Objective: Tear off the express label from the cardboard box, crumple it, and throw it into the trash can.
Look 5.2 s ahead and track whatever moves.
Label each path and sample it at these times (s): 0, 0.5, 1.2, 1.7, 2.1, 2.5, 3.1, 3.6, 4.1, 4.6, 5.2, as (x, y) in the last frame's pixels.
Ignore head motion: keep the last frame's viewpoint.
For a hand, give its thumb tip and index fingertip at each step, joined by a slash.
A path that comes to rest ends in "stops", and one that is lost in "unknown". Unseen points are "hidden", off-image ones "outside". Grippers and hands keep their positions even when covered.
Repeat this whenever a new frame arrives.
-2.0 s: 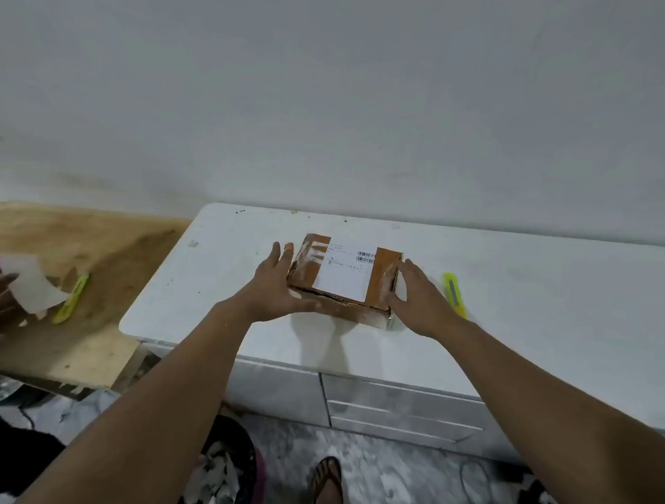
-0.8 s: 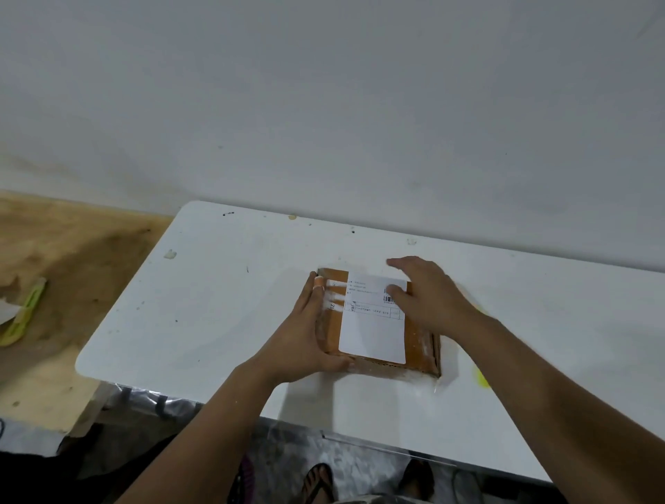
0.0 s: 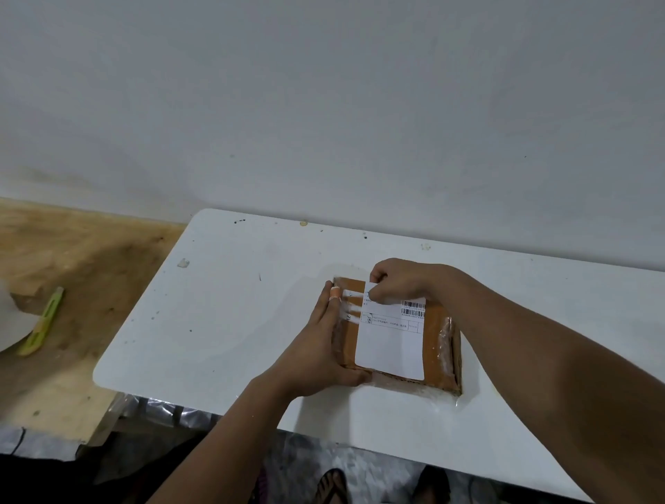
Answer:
left hand: (374, 374)/(336, 280) (373, 373)/(334, 280) (376, 371)/(337, 278) (378, 371)/(337, 278) (380, 373)/(338, 279) (380, 374)/(343, 279) (386, 370)/(348, 279) (385, 369)/(346, 277) (388, 366)/(343, 274) stops
right hand: (376, 298)/(376, 293) (374, 281)/(376, 288) (383, 281)/(383, 286) (388, 282)/(385, 282) (409, 281)/(405, 286) (414, 289)/(411, 295) (419, 285)/(411, 291) (417, 293)/(424, 303) (429, 312)/(419, 306) (422, 307)/(423, 315) (426, 324)/(427, 330)

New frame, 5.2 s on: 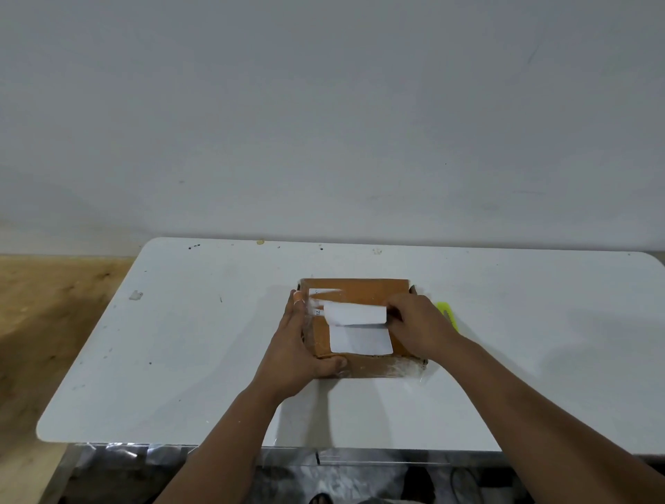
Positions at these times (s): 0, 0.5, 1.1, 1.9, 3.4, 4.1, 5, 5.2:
brown cardboard box: (361, 327) (361, 327) (358, 325) (363, 325) (437, 378) (437, 378) hidden hidden
white shipping label: (359, 327) (359, 323) (360, 317) (407, 291) outside outside outside outside
left hand: (351, 358)/(303, 285) (351, 359)/(306, 287) (353, 356)/(301, 287) (352, 362)/(310, 283) outside outside outside outside
right hand: (384, 318)/(386, 323) (377, 312)/(365, 309) (378, 323)/(379, 312) (422, 308)/(420, 280) outside outside outside outside

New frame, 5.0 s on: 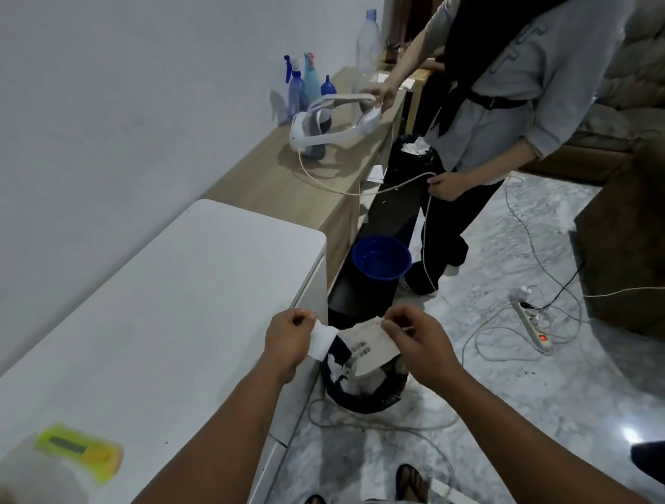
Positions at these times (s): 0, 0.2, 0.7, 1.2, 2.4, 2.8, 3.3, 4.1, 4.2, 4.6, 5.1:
white shipping label: (364, 345) (405, 325) (374, 331) (367, 327) (377, 334) (360, 315) (346, 315) (353, 347) (355, 357) (367, 367) (368, 361)
left hand: (313, 311)/(318, 316) (306, 302)/(308, 305) (385, 300)/(375, 290) (381, 295)/(378, 285) (319, 289)/(315, 290) (353, 283)/(359, 292) (347, 313)/(332, 289) (347, 331)/(343, 320) (348, 331)/(345, 323) (365, 330)/(365, 329) (369, 321)/(366, 315)
right hand: (384, 321)/(384, 326) (433, 299)/(432, 304) (408, 299)/(406, 302) (385, 306)/(410, 281) (395, 299)/(395, 297) (375, 303)/(377, 290) (339, 321)/(346, 302) (352, 337)/(354, 325) (359, 339)/(360, 331) (378, 334)/(379, 328) (377, 314)/(381, 308)

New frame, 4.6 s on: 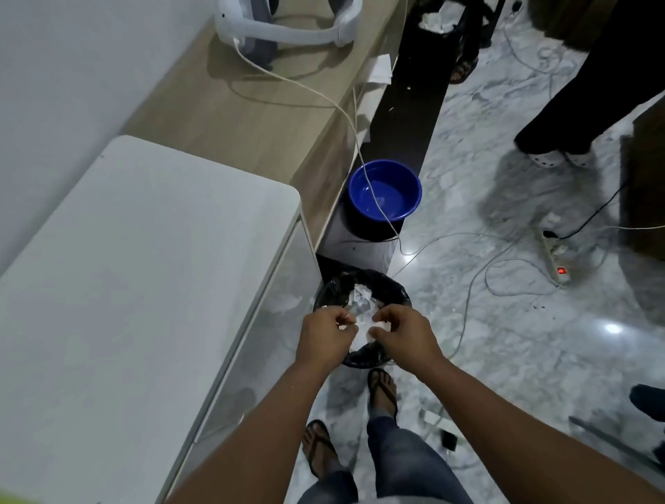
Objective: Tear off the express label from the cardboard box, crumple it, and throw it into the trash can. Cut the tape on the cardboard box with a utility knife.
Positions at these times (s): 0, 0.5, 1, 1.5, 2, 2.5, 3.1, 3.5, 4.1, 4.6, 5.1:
left hand: (354, 325)/(355, 323) (362, 306)/(359, 293) (343, 301)/(342, 290) (247, 323)/(244, 306) outside outside outside outside outside outside outside
right hand: (372, 331)/(373, 322) (373, 294)/(379, 282) (370, 293)/(366, 286) (262, 296)/(253, 294) outside outside outside outside outside outside outside

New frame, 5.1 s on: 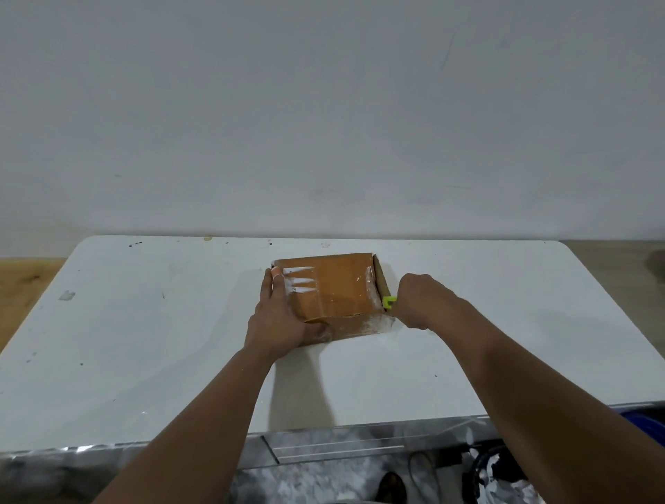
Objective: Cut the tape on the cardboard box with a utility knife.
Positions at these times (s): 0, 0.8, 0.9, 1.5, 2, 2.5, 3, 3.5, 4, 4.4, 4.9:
brown cardboard box: (331, 296) (330, 295) (330, 294) (331, 294) (333, 295) (336, 295) (315, 275) (309, 271) stops
yellow-green utility knife: (390, 302) (410, 329) (408, 331) (402, 337) (398, 356) (432, 323) (365, 327) (389, 318) (376, 325) stops
left hand: (332, 327)/(276, 265) (329, 326)/(283, 260) (326, 327)/(285, 261) (326, 328)/(299, 258) (326, 325)/(291, 256) (308, 319)/(294, 249) (319, 295)/(320, 264) (313, 315)/(317, 295) (305, 310)/(314, 293) stops
right hand: (404, 296)/(411, 307) (414, 341)/(413, 336) (414, 345)/(412, 337) (409, 351)/(409, 350) (406, 374)/(405, 372) (429, 335)/(430, 351) (360, 315)/(349, 313) (392, 329)/(393, 336) (381, 336)/(381, 341) (380, 338)/(382, 339) (382, 343)/(388, 347)

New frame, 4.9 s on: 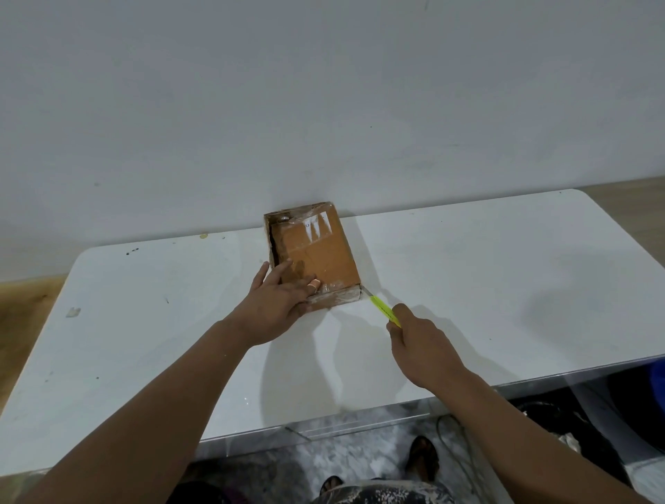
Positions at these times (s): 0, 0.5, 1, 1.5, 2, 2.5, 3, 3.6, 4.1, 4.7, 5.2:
brown cardboard box: (312, 256) (311, 255) (313, 257) (312, 259) (314, 268) (299, 264) (300, 264) (299, 263) (297, 264) (295, 280) (290, 276)
yellow-green utility knife: (383, 309) (377, 311) (363, 274) (339, 280) (339, 289) (389, 291) (379, 306) (365, 311) (385, 307) (351, 292) (318, 297)
left hand: (309, 300)/(317, 279) (309, 302)/(318, 281) (304, 313)/(313, 300) (283, 308)/(299, 300) (301, 295)/(294, 280) (267, 297)/(296, 274) (274, 296)/(294, 274) (273, 292)/(294, 270) (269, 294)/(295, 270) (253, 288)/(274, 283) (292, 322)/(288, 301)
right hand: (392, 323)/(399, 326) (389, 323)/(393, 324) (371, 293)/(365, 269) (358, 298)/(341, 263) (318, 296)/(319, 282) (391, 306)/(390, 309) (381, 321)/(383, 323) (371, 338)/(372, 334) (392, 325)/(401, 335) (361, 305)/(354, 286) (307, 318)/(318, 298)

